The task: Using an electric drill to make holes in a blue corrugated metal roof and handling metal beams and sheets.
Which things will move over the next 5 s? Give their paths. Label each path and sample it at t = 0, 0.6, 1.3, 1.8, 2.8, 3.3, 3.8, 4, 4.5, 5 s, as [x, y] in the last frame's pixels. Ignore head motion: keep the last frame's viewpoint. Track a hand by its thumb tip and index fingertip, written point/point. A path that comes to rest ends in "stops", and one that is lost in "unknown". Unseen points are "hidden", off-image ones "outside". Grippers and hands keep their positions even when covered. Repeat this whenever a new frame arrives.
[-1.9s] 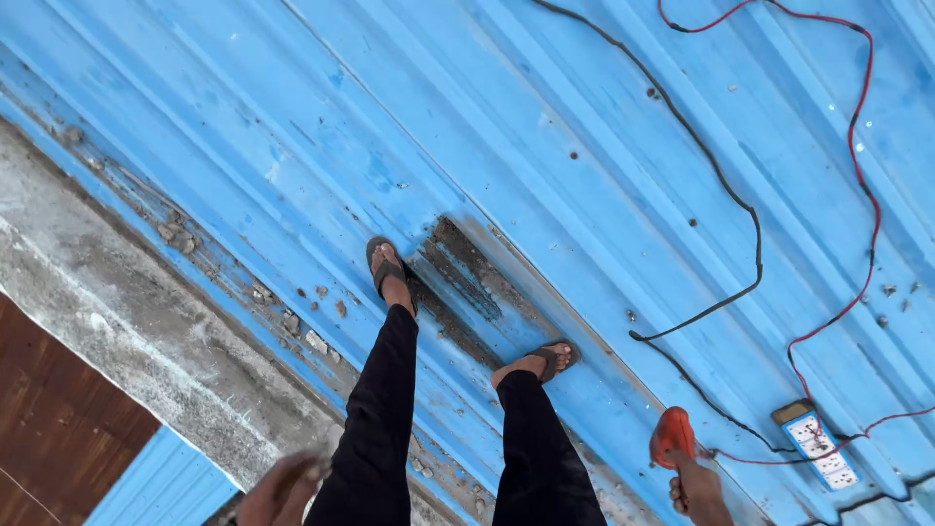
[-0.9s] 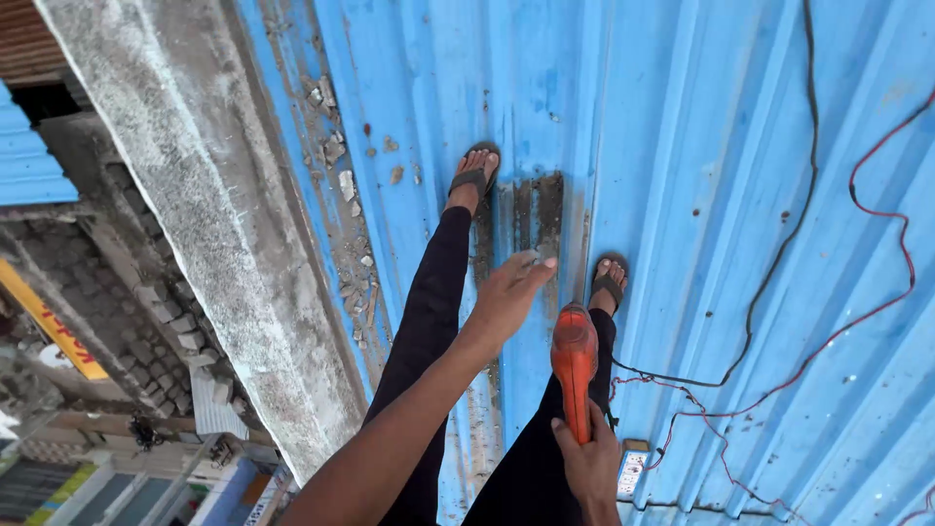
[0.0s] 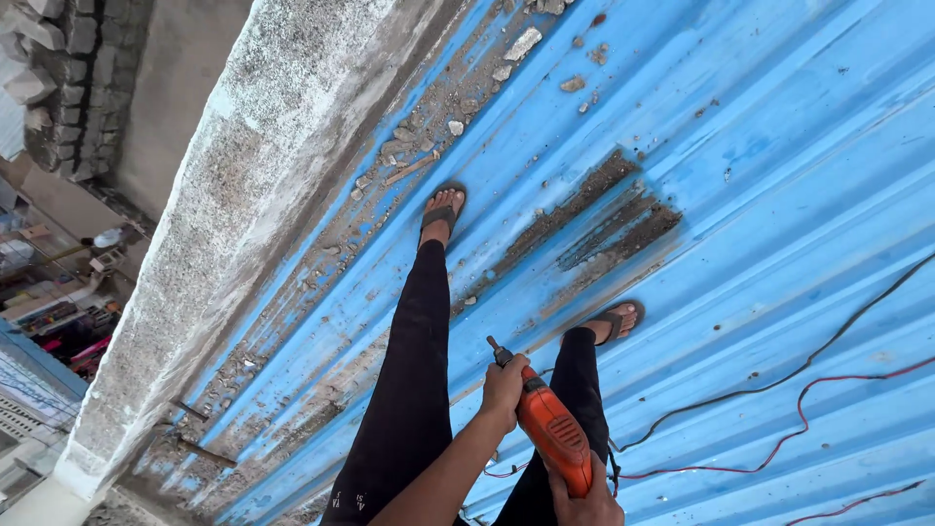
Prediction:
orange electric drill: [551, 424] [398, 340] [503, 232] [488, 221] [484, 118] [487, 116] [491, 99] [485, 94] [479, 84] [499, 126]
left hand: [524, 360]/[519, 370] [381, 282]/[387, 296] [475, 125]/[464, 139] [557, 34]/[549, 18] [485, 76]/[494, 92] [487, 76]/[497, 89] [497, 64]/[505, 83] [498, 64]/[502, 83] [479, 73]/[490, 93] [501, 87]/[503, 95]
right hand: [554, 476]/[593, 452] [394, 376]/[433, 353] [476, 256]/[491, 246] [467, 243]/[479, 239] [468, 149]/[501, 131] [470, 142]/[502, 127] [466, 104]/[484, 101] [458, 100]/[475, 99] [462, 113]/[481, 107] [471, 113]/[483, 116]

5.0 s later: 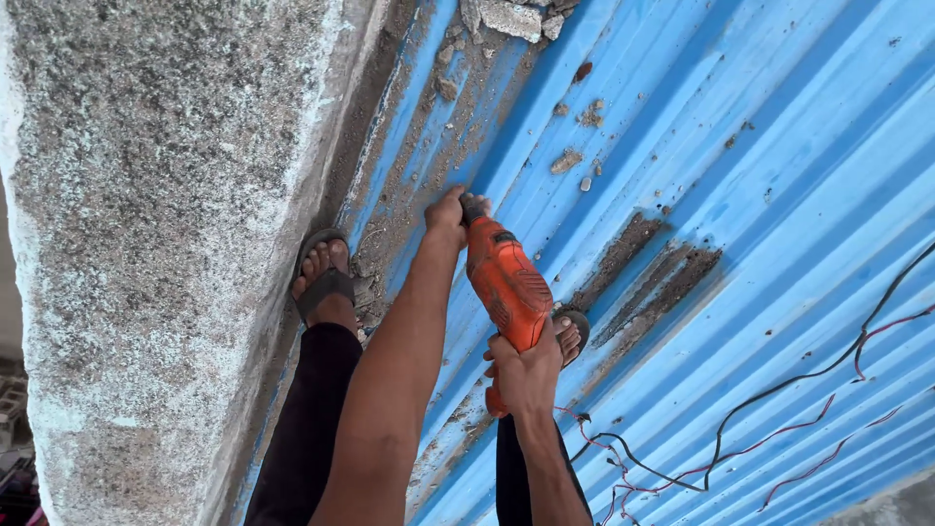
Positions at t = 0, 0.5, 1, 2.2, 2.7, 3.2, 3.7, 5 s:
orange electric drill: [507, 282] [571, 415] [593, 406] [653, 359] [654, 340] [655, 343] [645, 351] [732, 426]
left hand: [461, 186]/[468, 198] [470, 191]/[455, 198] [500, 165]/[485, 177] [652, 298]/[645, 309] [652, 281]/[647, 291] [629, 270]/[634, 289] [610, 266]/[611, 273] [722, 360]/[708, 361]
right hand: [500, 340]/[512, 326] [565, 468]/[575, 438] [587, 468]/[596, 445] [651, 399]/[667, 378] [655, 378]/[686, 357] [671, 375]/[680, 364] [674, 390]/[678, 380] [756, 477]/[777, 454]

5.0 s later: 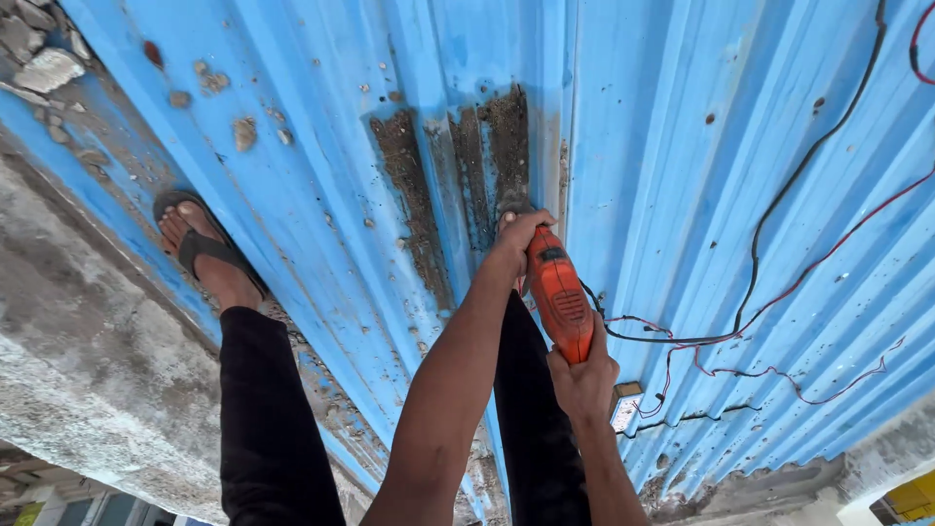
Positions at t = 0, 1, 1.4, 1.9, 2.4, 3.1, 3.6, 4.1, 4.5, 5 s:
orange electric drill: [558, 292] [557, 244] [543, 230] [550, 229] [556, 229] [552, 235] [552, 235] [569, 252] [630, 300] [656, 275]
left hand: [552, 215]/[545, 221] [545, 180]/[544, 182] [505, 162]/[522, 180] [537, 167]/[541, 182] [536, 168]/[546, 178] [513, 162]/[518, 179] [505, 165]/[517, 175] [517, 161]/[524, 172] stops
right hand: [558, 349]/[597, 309] [555, 286]/[586, 250] [531, 263]/[553, 248] [540, 263]/[564, 250] [539, 260]/[564, 253] [540, 268]/[574, 259] [543, 276]/[583, 254] [561, 296]/[602, 272] [611, 340]/[640, 332] [643, 326]/[667, 317]

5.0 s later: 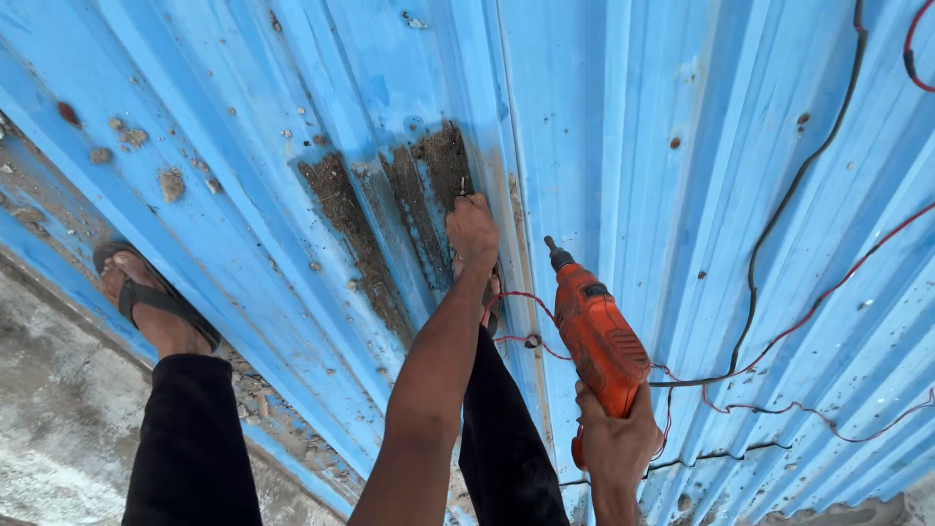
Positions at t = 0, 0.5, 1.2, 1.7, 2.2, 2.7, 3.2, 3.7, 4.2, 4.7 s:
orange electric drill: [598, 336] [586, 312] [551, 301] [551, 304] [564, 289] [568, 286] [572, 289] [554, 287] stops
small metal screw: [463, 186] [465, 217] hidden hidden hidden hidden hidden hidden hidden hidden
left hand: [472, 205]/[474, 222] [473, 216]/[472, 234] [392, 161]/[405, 190] [516, 344]/[550, 253] [554, 296]/[558, 265] [555, 297]/[559, 262] [555, 299]/[558, 262] [558, 303]/[543, 254] [562, 303]/[545, 258] [564, 313]/[551, 256]
right hand: [580, 397]/[612, 385] [582, 352]/[623, 320] [544, 345]/[567, 331] [541, 342]/[569, 323] [560, 331]/[587, 311] [564, 325]/[590, 309] [568, 329]/[595, 312] [532, 323]/[558, 307] [541, 321]/[573, 309] [531, 323]/[559, 315]

